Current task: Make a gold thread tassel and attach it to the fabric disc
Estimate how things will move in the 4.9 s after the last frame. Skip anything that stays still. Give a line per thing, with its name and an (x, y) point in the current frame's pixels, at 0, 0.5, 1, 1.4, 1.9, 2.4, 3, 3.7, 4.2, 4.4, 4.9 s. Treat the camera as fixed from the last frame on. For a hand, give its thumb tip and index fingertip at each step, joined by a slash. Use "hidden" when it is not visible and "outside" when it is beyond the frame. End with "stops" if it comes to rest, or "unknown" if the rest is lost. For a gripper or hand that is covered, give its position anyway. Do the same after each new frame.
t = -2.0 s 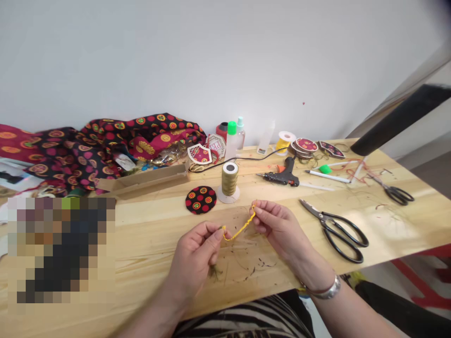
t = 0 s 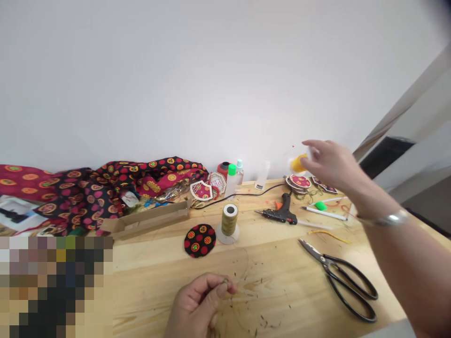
gold thread tassel: (217, 308) (213, 317) (211, 316) (214, 318) (215, 322) (213, 322) (224, 329) outside outside outside outside
white spool of yellow cord: (297, 162) (267, 268) (257, 228) stops
left hand: (228, 280)/(230, 291) (221, 276)/(224, 282) (218, 279)/(218, 283) (220, 279)/(221, 284) (221, 280)/(223, 285) (222, 280)/(225, 287) (234, 289)/(234, 297) (246, 311)/(246, 323) (253, 322)/outside (251, 318)/outside (251, 315)/(248, 332)
right hand: (302, 161)/(301, 149) (282, 273)/(263, 265) (257, 233)/(246, 213) (280, 266)/(277, 272) (278, 194)/(280, 201) (252, 301)/(239, 288) (254, 286)/(244, 292) (251, 304)/(244, 315) (252, 319)/(254, 336) (253, 316)/(254, 331) (253, 308)/(253, 322)

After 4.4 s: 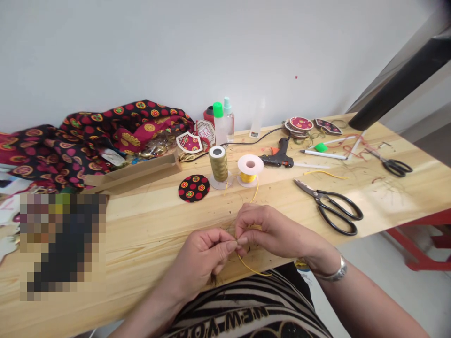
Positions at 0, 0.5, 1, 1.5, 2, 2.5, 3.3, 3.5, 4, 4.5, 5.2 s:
left hand: (239, 240)/(240, 253) (238, 237)/(237, 249) (234, 233)/(233, 244) (232, 232)/(232, 243) (233, 232)/(233, 244) (230, 231)/(229, 239) (234, 231)/(229, 241) stops
right hand: (241, 238)/(242, 247) (242, 233)/(241, 242) (239, 227)/(237, 234) (239, 232)/(228, 238) (241, 235)/(238, 238) (239, 233)/(231, 233) (239, 235)/(236, 236) (239, 234)/(236, 235) (238, 236)/(226, 237) (239, 234)/(237, 236) (239, 230)/(236, 236)

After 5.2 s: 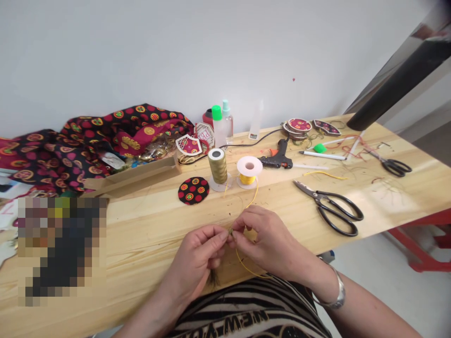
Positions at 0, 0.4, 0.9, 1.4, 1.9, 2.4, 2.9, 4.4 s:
gold thread tassel: (216, 264) (216, 264) (213, 261) (208, 263) (205, 261) (194, 256) (193, 257) (211, 235)
left hand: (232, 234)/(231, 244) (232, 232)/(230, 245) (226, 232)/(227, 242) (219, 233)/(221, 242) (216, 230)/(217, 238) (206, 227)/(206, 231) (204, 228)/(203, 231) (214, 213)/(216, 215)
right hand: (239, 233)/(237, 239) (237, 232)/(234, 237) (243, 229)/(240, 233) (261, 280)/(263, 289) (239, 236)/(239, 243) (230, 229)/(225, 225) (218, 251)/(225, 221) (233, 217)/(232, 221)

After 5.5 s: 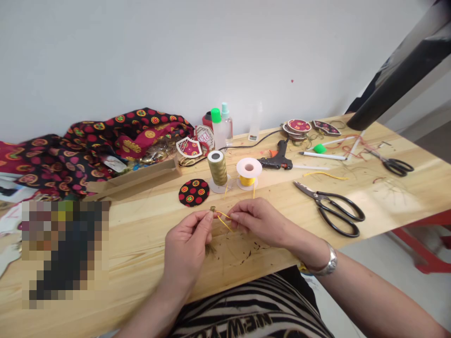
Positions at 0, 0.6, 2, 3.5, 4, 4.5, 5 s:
gold thread tassel: (209, 237) (209, 236) (210, 237) (212, 245) (211, 246) (204, 244) (216, 238)
left hand: (213, 216)/(214, 213) (212, 213)/(215, 212) (217, 219)/(220, 217) (223, 226)/(226, 227) (221, 228)/(224, 229) (215, 225)/(218, 223) (224, 229)/(233, 227)
right hand: (232, 216)/(231, 228) (225, 240)/(226, 214) (237, 217)/(235, 223) (239, 219)/(232, 222) (240, 220)/(232, 218) (243, 216)/(237, 222) (242, 219)/(235, 225)

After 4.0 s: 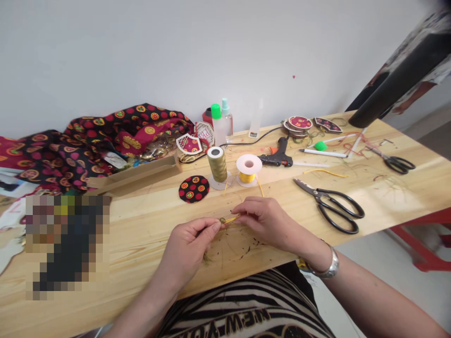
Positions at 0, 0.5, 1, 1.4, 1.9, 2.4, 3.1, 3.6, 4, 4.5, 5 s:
gold thread tassel: (210, 241) (204, 239) (215, 233) (218, 234) (218, 236) (207, 242) (205, 244) (202, 245) (205, 249) (205, 249) (201, 248)
large black scissors: (330, 202) (330, 202) (330, 202) (330, 202) (330, 202) (327, 201) (293, 251) (262, 247) (255, 243) (254, 242) (281, 225)
left hand: (221, 223)/(224, 225) (215, 221)/(217, 219) (223, 224)/(233, 223) (223, 227)/(234, 229) (225, 227)/(234, 227) (220, 221)/(222, 223) (216, 218)/(218, 221) (214, 218)/(216, 220) (215, 225)/(219, 225) (216, 226)/(219, 226) (212, 223)/(214, 224)
right hand: (240, 216)/(232, 214) (243, 212)/(236, 218) (242, 215)/(235, 221) (243, 216)/(234, 222) (242, 219)/(234, 225) (331, 209)/(328, 200) (286, 274)/(278, 251) (249, 250)/(254, 265) (241, 246)/(254, 263) (238, 251)/(263, 260) (278, 233)/(284, 233)

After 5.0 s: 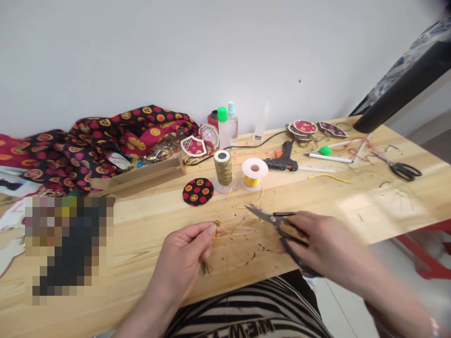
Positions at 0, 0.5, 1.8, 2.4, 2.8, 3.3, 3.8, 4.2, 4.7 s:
gold thread tassel: (207, 253) (213, 253) (216, 258) (219, 265) (220, 265) (216, 260) (217, 259) (218, 259) (215, 255)
large black scissors: (288, 231) (322, 203) (326, 206) stops
looped yellow cord piece: (219, 233) (222, 233) (245, 225) (237, 231) (236, 228) (229, 221) (231, 224) (234, 229) (231, 230)
left hand: (218, 228)/(220, 229) (224, 227)/(225, 231) (227, 229)/(228, 234) (234, 238)/(235, 243) (237, 237)/(239, 241) (229, 233)/(232, 236) (232, 234)/(233, 245) (232, 234)/(232, 242) (226, 227)/(229, 227)
right hand: (285, 239)/(290, 239) (313, 202)/(307, 194) (249, 210)/(249, 219) (236, 217)/(241, 223) (236, 214)/(238, 223) (234, 219)/(230, 215) (230, 225)/(231, 226) (234, 219)/(235, 223) (234, 234)/(238, 246)

